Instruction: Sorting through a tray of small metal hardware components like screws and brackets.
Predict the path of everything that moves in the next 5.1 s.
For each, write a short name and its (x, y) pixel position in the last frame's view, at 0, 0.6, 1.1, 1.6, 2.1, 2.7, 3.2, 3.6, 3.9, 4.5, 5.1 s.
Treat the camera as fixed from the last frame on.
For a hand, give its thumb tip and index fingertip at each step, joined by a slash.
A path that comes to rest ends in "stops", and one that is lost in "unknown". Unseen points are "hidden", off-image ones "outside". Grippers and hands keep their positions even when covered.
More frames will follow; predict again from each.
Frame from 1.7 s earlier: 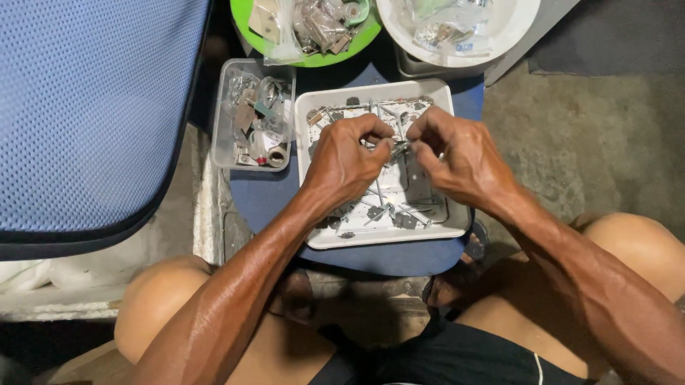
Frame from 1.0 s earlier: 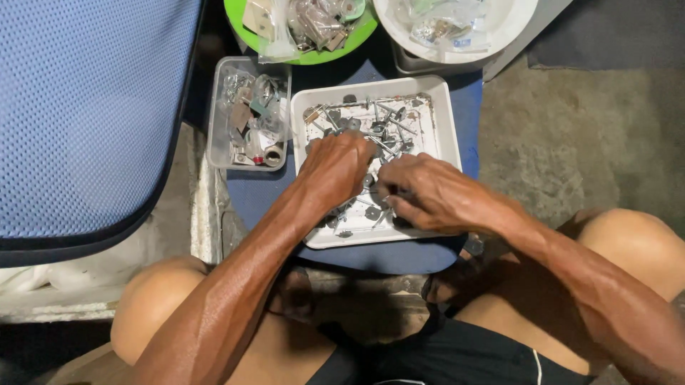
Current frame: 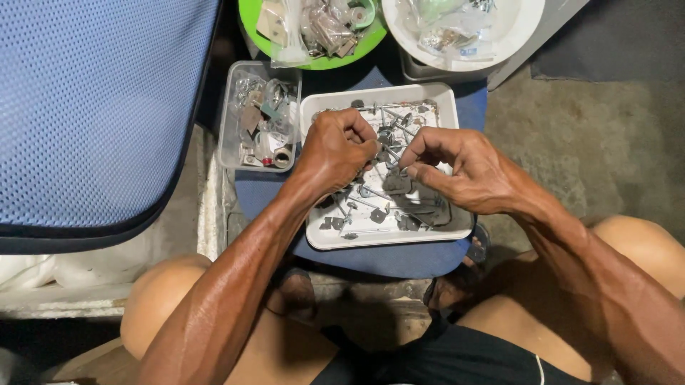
silver roofing nail: hidden hidden hidden hidden hidden hidden (418, 160) (408, 158) (403, 160) hidden hidden
left hand: (371, 148)/(374, 145) (376, 151)/(384, 144) (387, 160)/(397, 154) (381, 139)/(389, 136) (400, 163)/(406, 154) (378, 141)/(384, 134) (380, 144)/(386, 137) (386, 148)/(391, 143) (387, 152)/(394, 147) (356, 166)/(357, 171) (356, 166)/(354, 169)
right hand: (413, 170)/(403, 168) (413, 169)/(405, 167) (414, 160)/(404, 147) (432, 164)/(436, 161) (423, 160)/(430, 166) (404, 218)/(402, 203) (427, 168)/(424, 166) (424, 166)/(418, 159) (414, 167)/(411, 163) (431, 164)/(427, 159) (428, 191)/(432, 184)

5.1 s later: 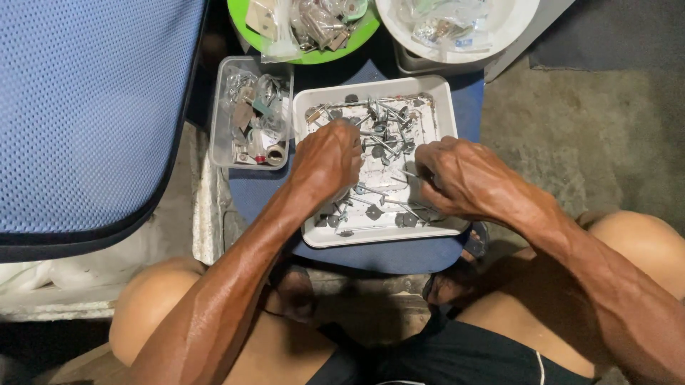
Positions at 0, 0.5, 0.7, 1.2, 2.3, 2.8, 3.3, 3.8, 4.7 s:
silver roofing nail: (411, 175) (389, 162) (390, 160) (392, 154) hidden hidden hidden hidden hidden
silver roofing nail: hidden hidden hidden hidden hidden (394, 168) (405, 159) (427, 134) (429, 136)
left hand: (351, 162)/(349, 164) (369, 149)/(371, 150) (375, 150)/(379, 151) (375, 145)/(380, 145) (356, 205)/(357, 204) (373, 203)/(368, 206) (379, 171)/(379, 169) (395, 215)/(403, 204) (405, 217)/(393, 210)
right hand: (424, 185)/(427, 178) (404, 170)/(408, 170) (402, 170)/(408, 171) (397, 159)/(399, 163) (413, 180)/(410, 173) (405, 180)/(406, 175) (403, 168)/(398, 162) (426, 146)/(422, 137) (423, 144)/(423, 136)

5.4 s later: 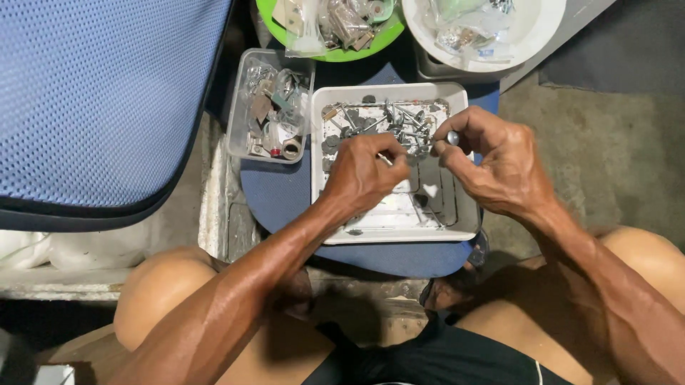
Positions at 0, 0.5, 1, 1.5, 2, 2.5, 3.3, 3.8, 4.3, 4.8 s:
silver roofing nail: (452, 138) (435, 151) (406, 151) (409, 144) hidden hidden hidden hidden hidden hidden
silver roofing nail: hidden (396, 215) (396, 215) (396, 215) (399, 203) (403, 192) (428, 164) (435, 161) (428, 162) (418, 160)
dark rubber washer: (412, 159) (411, 151) (403, 147) (404, 145) hidden hidden hidden hidden hidden hidden
left hand: (402, 166)/(406, 168) (402, 156)/(407, 152) (400, 145)/(402, 140) (399, 146)/(402, 141) (351, 164)/(355, 159) (360, 155)/(365, 155) (384, 160)/(389, 164) (383, 160)/(387, 159) (391, 149)/(391, 148) (388, 147)/(396, 140)
right hand: (445, 148)/(438, 140) (428, 153)/(423, 148) (412, 147)/(398, 133) (413, 145)/(401, 129) (395, 218)/(391, 218) (414, 194)/(423, 201) (433, 165)/(429, 170) (438, 161)/(432, 164) (432, 159)/(425, 161) (424, 158)/(417, 159)

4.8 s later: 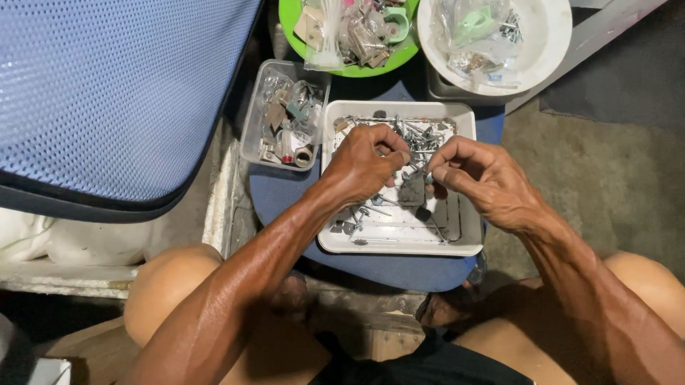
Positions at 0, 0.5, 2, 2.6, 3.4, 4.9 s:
silver roofing nail: hidden hidden hidden (403, 178) (428, 163) (409, 149)
dark rubber washer: hidden hidden hidden (392, 140) (410, 155) (407, 149)
left hand: (398, 161)/(405, 154) (409, 165)/(420, 159) (378, 156)/(377, 162) (379, 144)/(389, 134) (406, 156)/(408, 154) (416, 159)/(407, 146)
right hand: (432, 174)/(426, 174) (431, 168)/(425, 158) (404, 201)/(399, 192) (411, 194)/(412, 189) (426, 161)/(417, 155) (424, 160)/(411, 137)

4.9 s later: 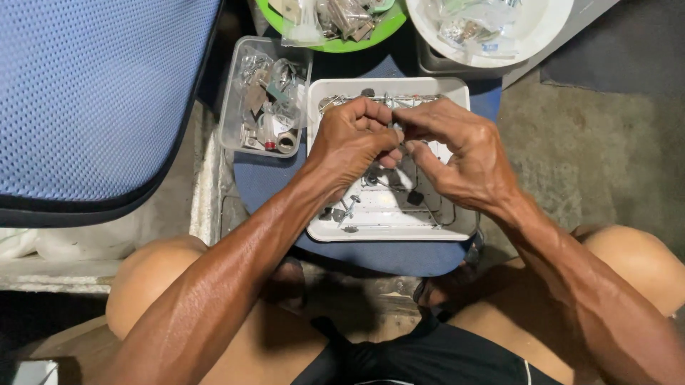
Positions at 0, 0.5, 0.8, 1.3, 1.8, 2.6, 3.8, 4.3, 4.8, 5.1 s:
silver roofing nail: hidden (374, 178) (376, 177) (404, 163) (422, 134) (404, 143) hidden hidden hidden hidden
silver roofing nail: (431, 214) (431, 214) (431, 214) (431, 214) (431, 214) (431, 214) hidden (416, 153) (411, 158) (411, 154)
left hand: (405, 139)/(396, 125) (361, 126)/(364, 132) (347, 151)/(350, 147) (346, 164)/(350, 156) (380, 156)/(386, 148) (390, 144)/(397, 137) (362, 133)/(363, 133) (385, 142)/(393, 138) (396, 148)/(402, 145) (402, 147)/(410, 144)
right hand: (413, 140)/(398, 115) (411, 152)/(408, 149) (388, 184)/(385, 178) (413, 169)/(415, 168) (414, 142)/(412, 123) (406, 152)/(399, 131) (436, 222)/(442, 215) (434, 173)/(437, 174) (423, 167)/(428, 171) (415, 161)/(419, 156)

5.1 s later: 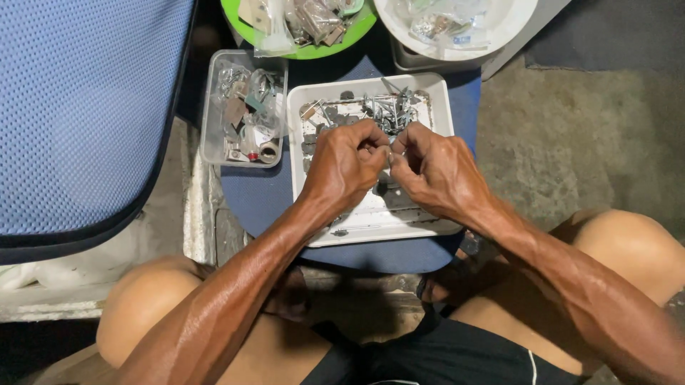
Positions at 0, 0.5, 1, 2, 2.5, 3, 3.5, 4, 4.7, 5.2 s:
silver roofing nail: hidden hidden hidden (394, 159) (379, 147) (397, 150) hidden hidden hidden hidden
silver roofing nail: hidden hidden hidden hidden hidden hidden hidden (359, 209) (389, 150) (381, 156)
left hand: (381, 146)/(388, 143) (375, 150)/(385, 144) (327, 142)/(342, 133) (344, 121)/(351, 120) (360, 132)/(370, 129) (364, 135)/(376, 138) (329, 137)/(345, 129) (343, 126)/(354, 126) (364, 136)/(368, 129) (369, 138)/(371, 133)
right hand: (395, 160)/(398, 154) (397, 156)/(405, 153) (354, 213)/(346, 209) (398, 162)/(395, 153) (390, 156)/(387, 146) (402, 151)/(409, 142) (344, 218)/(336, 217) (366, 212)/(358, 207) (404, 155)/(396, 147) (392, 160)/(385, 157)

